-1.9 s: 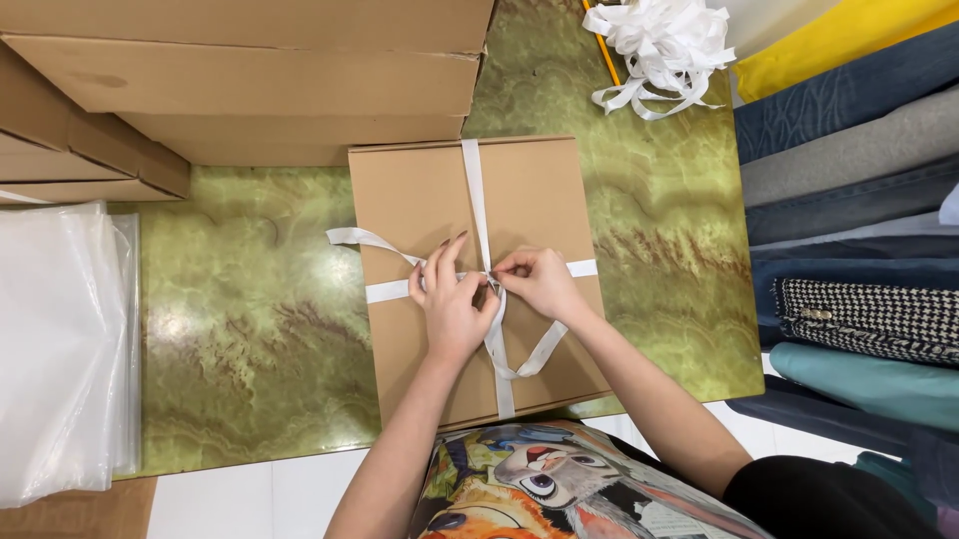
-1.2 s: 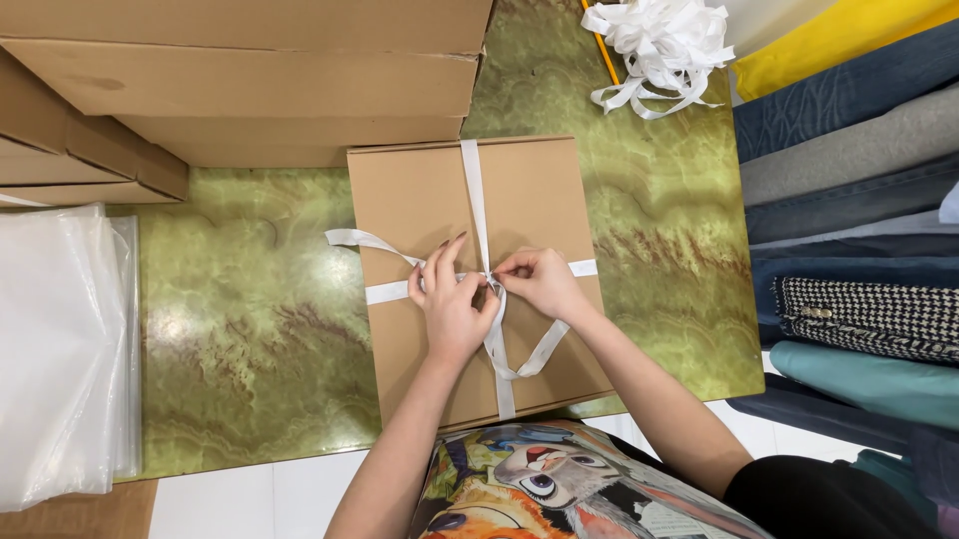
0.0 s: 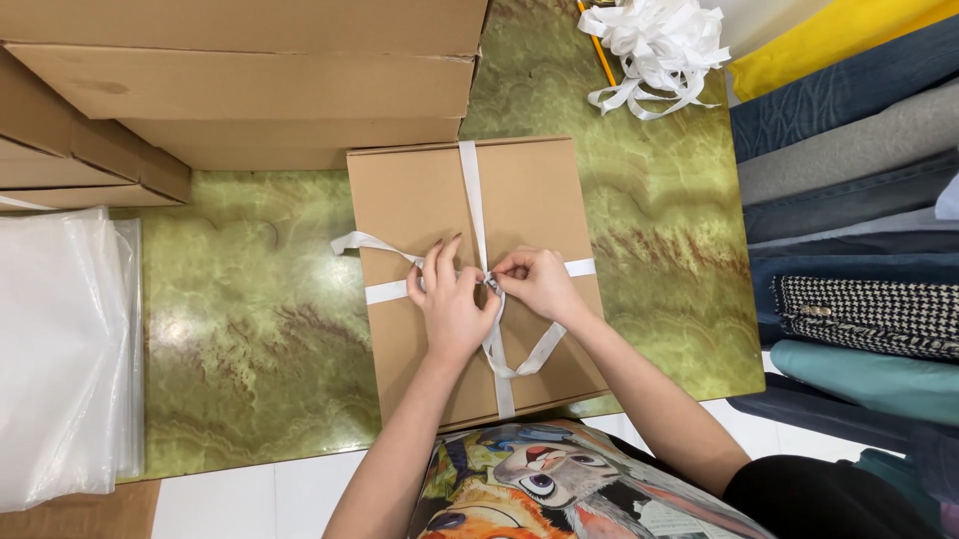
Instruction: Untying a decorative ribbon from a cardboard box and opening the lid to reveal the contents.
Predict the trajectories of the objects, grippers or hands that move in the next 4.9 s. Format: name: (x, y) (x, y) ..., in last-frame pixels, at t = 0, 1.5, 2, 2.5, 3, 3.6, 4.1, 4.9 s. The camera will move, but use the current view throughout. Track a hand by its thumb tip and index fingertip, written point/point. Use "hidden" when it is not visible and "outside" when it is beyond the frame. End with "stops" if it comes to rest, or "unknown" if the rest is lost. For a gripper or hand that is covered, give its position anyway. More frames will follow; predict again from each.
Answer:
left hand: (488, 291)/(478, 285) (483, 313)/(476, 311) (488, 296)/(478, 290) (480, 306)/(473, 294) (474, 291)/(470, 291) (476, 284)/(471, 284) (472, 276)/(467, 280) (440, 258)/(435, 265)

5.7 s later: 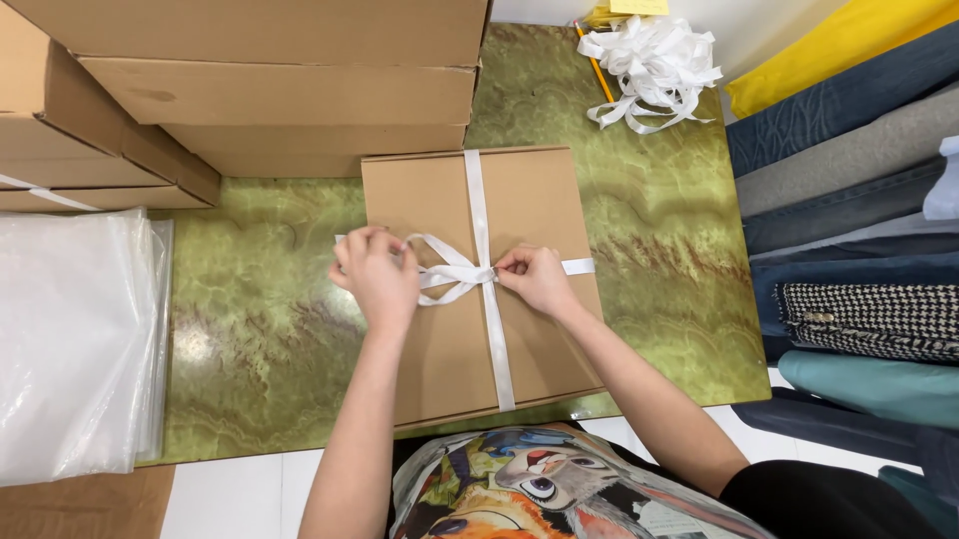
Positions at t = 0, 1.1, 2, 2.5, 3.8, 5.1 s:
left hand: (406, 255)/(400, 255) (473, 277)/(470, 275) (467, 239)/(453, 228) (466, 281)/(453, 266) (197, 231)/(197, 213) (494, 290)/(494, 299)
right hand: (499, 275)/(497, 268) (504, 268)/(499, 264) (523, 232)/(520, 243) (602, 177)/(590, 185) (526, 275)/(520, 268) (596, 251)/(598, 240)

